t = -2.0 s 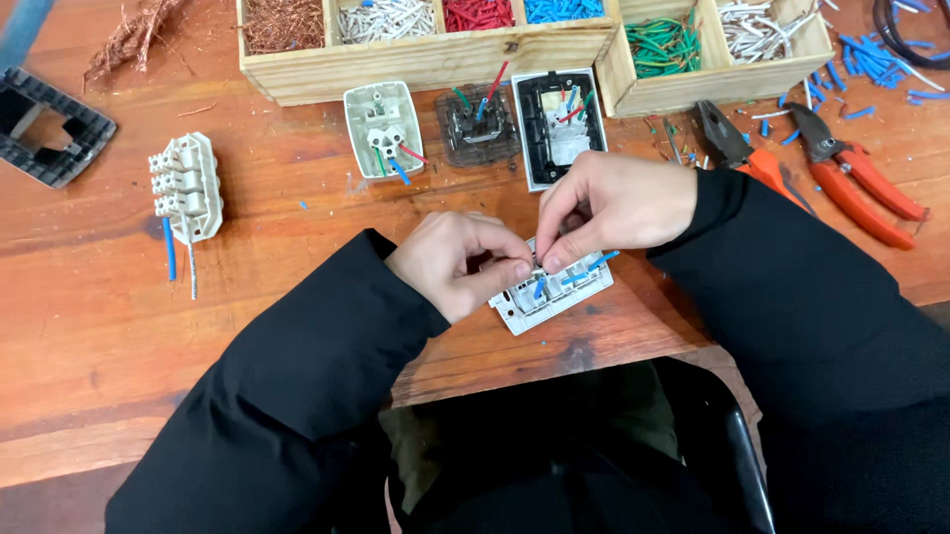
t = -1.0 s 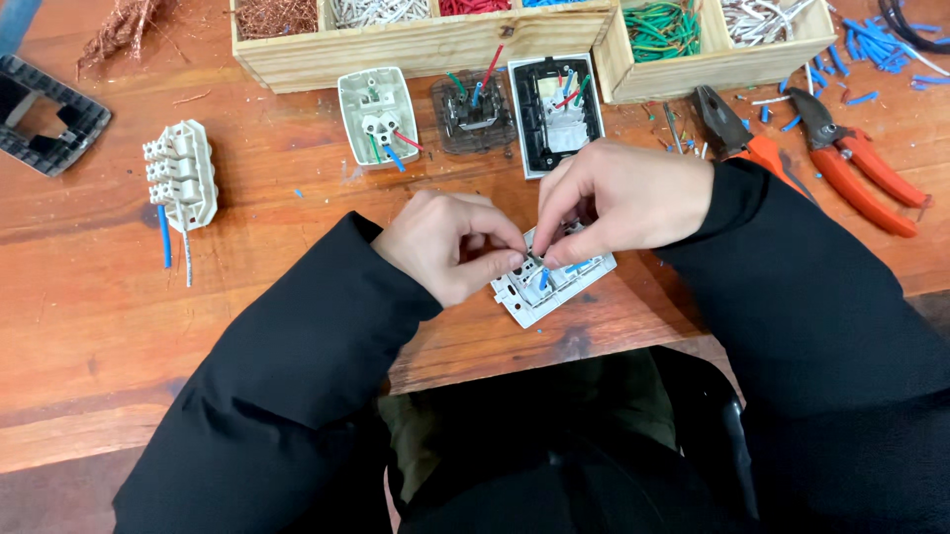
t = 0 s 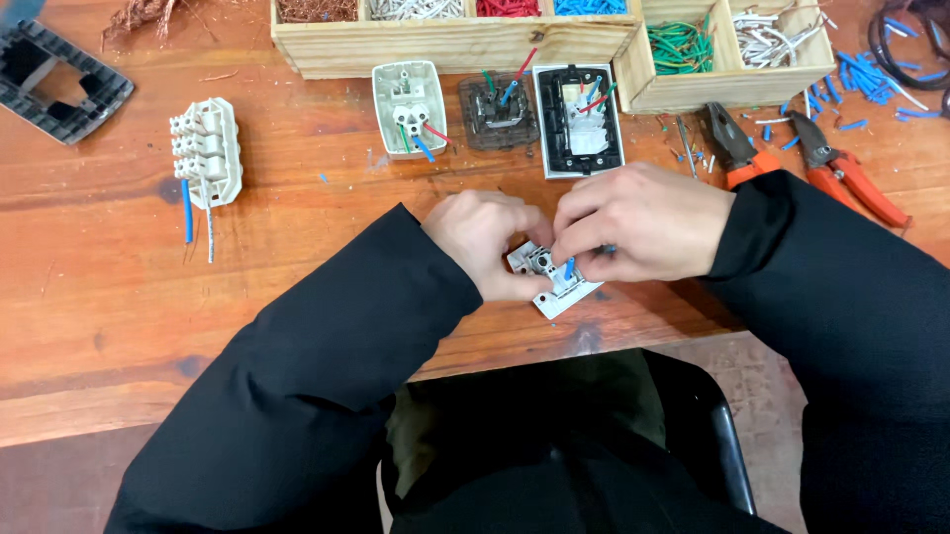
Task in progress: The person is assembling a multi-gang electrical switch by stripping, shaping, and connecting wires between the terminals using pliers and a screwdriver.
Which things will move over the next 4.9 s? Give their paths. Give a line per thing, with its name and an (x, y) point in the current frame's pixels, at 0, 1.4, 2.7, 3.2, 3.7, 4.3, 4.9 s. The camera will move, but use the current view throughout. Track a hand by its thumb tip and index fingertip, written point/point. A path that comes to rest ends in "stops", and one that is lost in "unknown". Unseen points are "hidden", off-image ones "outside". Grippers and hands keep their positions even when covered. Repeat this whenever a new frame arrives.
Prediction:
short white jumper wire: (557, 267) (569, 216) (566, 232) (569, 214) (567, 210) (577, 256) (570, 260)
left hand: (554, 290)/(542, 245) (569, 225)/(569, 210) (576, 240)/(573, 227) (567, 218)/(562, 217) (560, 211)/(553, 212) (548, 199)/(539, 200) (545, 198)/(533, 202)
right hand: (579, 247)/(564, 267) (575, 219)/(568, 202) (578, 225)/(568, 226) (583, 222)/(572, 204) (578, 226)/(568, 201) (589, 252)/(585, 258) (582, 259)/(588, 258)

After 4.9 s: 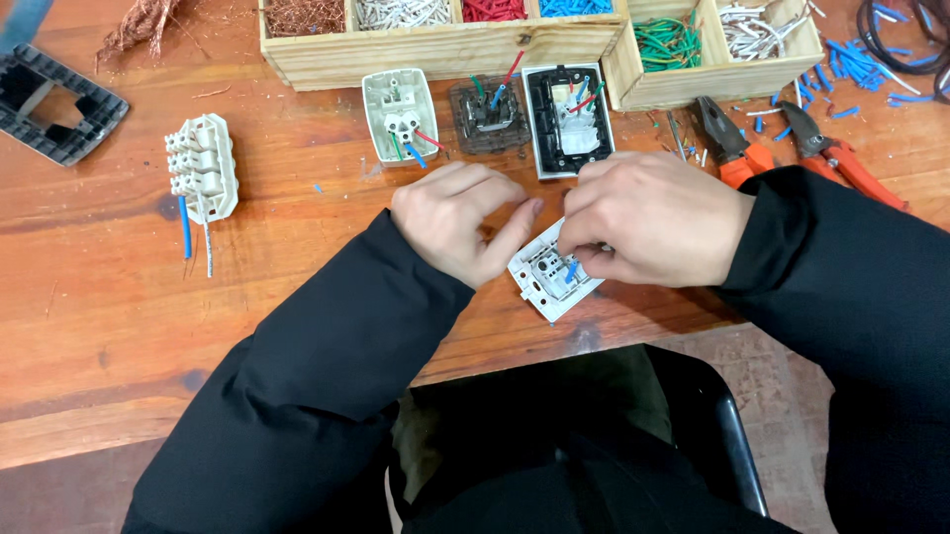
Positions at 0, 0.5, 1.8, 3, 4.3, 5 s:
white multi-gang switch with blue wires: (566, 268) (563, 269) (568, 260) (568, 259) (575, 256) (602, 247)
left hand: (537, 199)/(525, 202) (524, 265)/(525, 251) (548, 270)/(546, 230) (550, 267)/(545, 235) (549, 264)/(548, 237) (549, 241)/(568, 223)
right hand: (578, 257)/(584, 256) (576, 259)/(581, 256) (575, 243)/(560, 229) (573, 250)/(567, 246) (570, 244)/(557, 247) (641, 204)/(617, 206)

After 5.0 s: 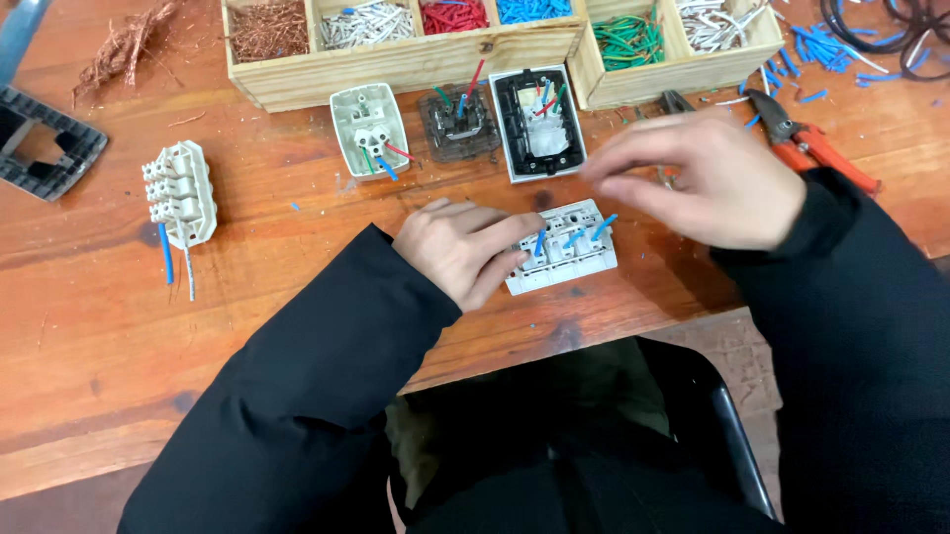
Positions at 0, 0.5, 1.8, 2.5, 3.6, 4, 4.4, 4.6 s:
white multi-gang switch with blue wires: (560, 248) (560, 236) (544, 224) stops
orange-handled screwdriver: hidden (684, 202) (613, 276) (607, 268) stops
left hand: (519, 243)/(537, 225) (524, 238)/(529, 216) (519, 247)/(514, 206) (523, 249)/(518, 203) (555, 277)/(526, 197) stops
right hand: (604, 202)/(581, 206) (672, 215)/(689, 194) (613, 284)/(620, 273) (611, 280)/(620, 268) (610, 272)/(609, 261) (609, 271)/(622, 266) (596, 280)/(614, 256) (614, 274)/(617, 270)

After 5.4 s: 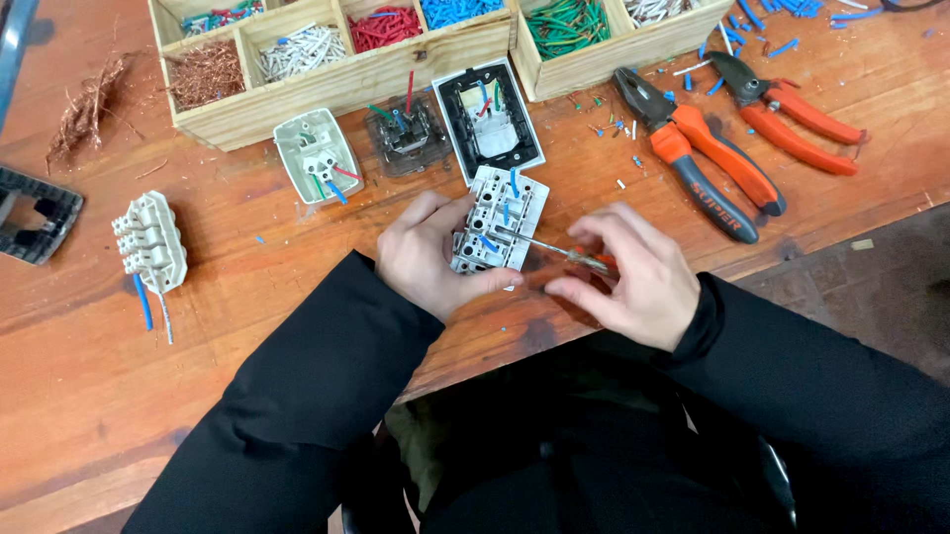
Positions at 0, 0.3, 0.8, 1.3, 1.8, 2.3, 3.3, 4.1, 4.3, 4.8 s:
orange-handled screwdriver: (572, 255) (562, 251) (562, 254) (561, 253) (560, 251) (561, 252) (575, 245) (552, 245) (552, 241) (562, 261)
left hand: (518, 273)/(472, 193) (517, 281)/(473, 197) (519, 277)/(475, 199) (521, 277)/(478, 202) (520, 279)/(474, 201) (517, 273)/(474, 202) (516, 258)/(493, 216) (507, 264)/(479, 193) stops
right hand: (560, 257)/(565, 234) (561, 258)/(571, 242) (562, 262)/(573, 246) (571, 262)/(576, 248) (570, 258)/(570, 245) (574, 257)/(574, 254) (579, 258)/(578, 244) (567, 257)/(547, 243) stops

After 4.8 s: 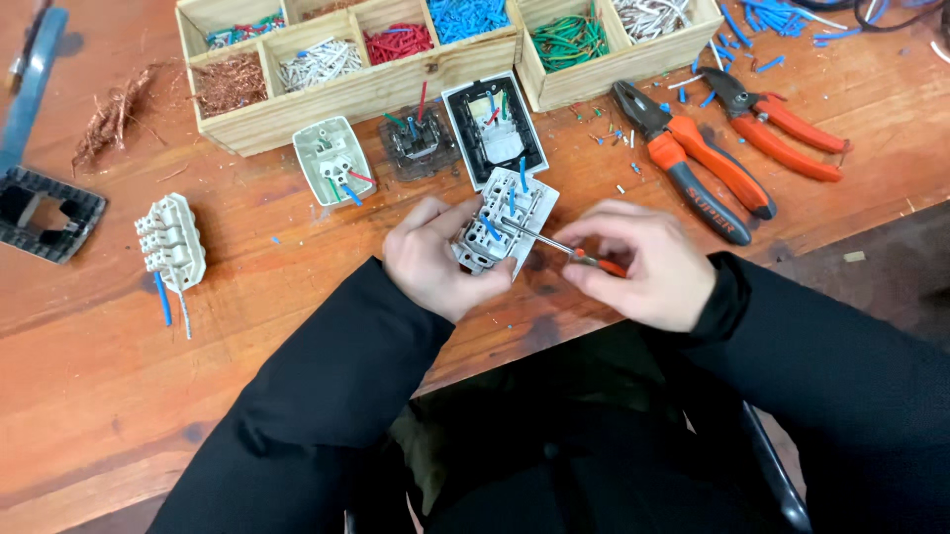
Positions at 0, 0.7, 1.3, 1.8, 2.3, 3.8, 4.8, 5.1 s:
white multi-gang switch with blue wires: (508, 224) (502, 193) (519, 192) (529, 218) (512, 216) (495, 224) (457, 180) (484, 185)
orange-handled screwdriver: (572, 252) (597, 162) (552, 133) stops
left hand: (513, 260)/(480, 197) (472, 240)/(459, 179) (470, 224)/(423, 157) (504, 242)/(488, 219) (496, 234)/(479, 226) (475, 226)/(457, 248) (443, 201)/(446, 158) (445, 201)/(456, 155)
right hand: (559, 276)/(555, 246) (611, 177)/(608, 150) (538, 203)/(544, 168) (561, 191)/(573, 204) (537, 203)/(547, 209) (531, 228)/(534, 198) (596, 182)/(592, 177) (515, 251)/(532, 148)

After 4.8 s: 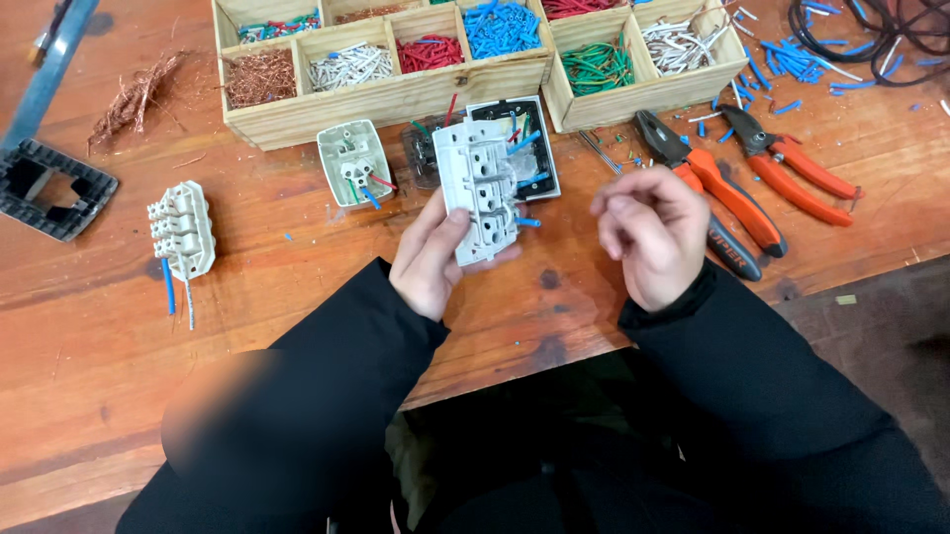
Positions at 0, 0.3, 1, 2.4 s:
white multi-gang switch with blue wires: (479, 193) (507, 200) (517, 185) (518, 205)
left hand: (465, 213)/(470, 170) (468, 212)/(480, 168) (523, 254)/(495, 181) (489, 227)/(473, 159)
right hand: (618, 206)/(613, 202) (531, 268)/(558, 168) (546, 229)/(550, 184) (539, 264)/(566, 174)

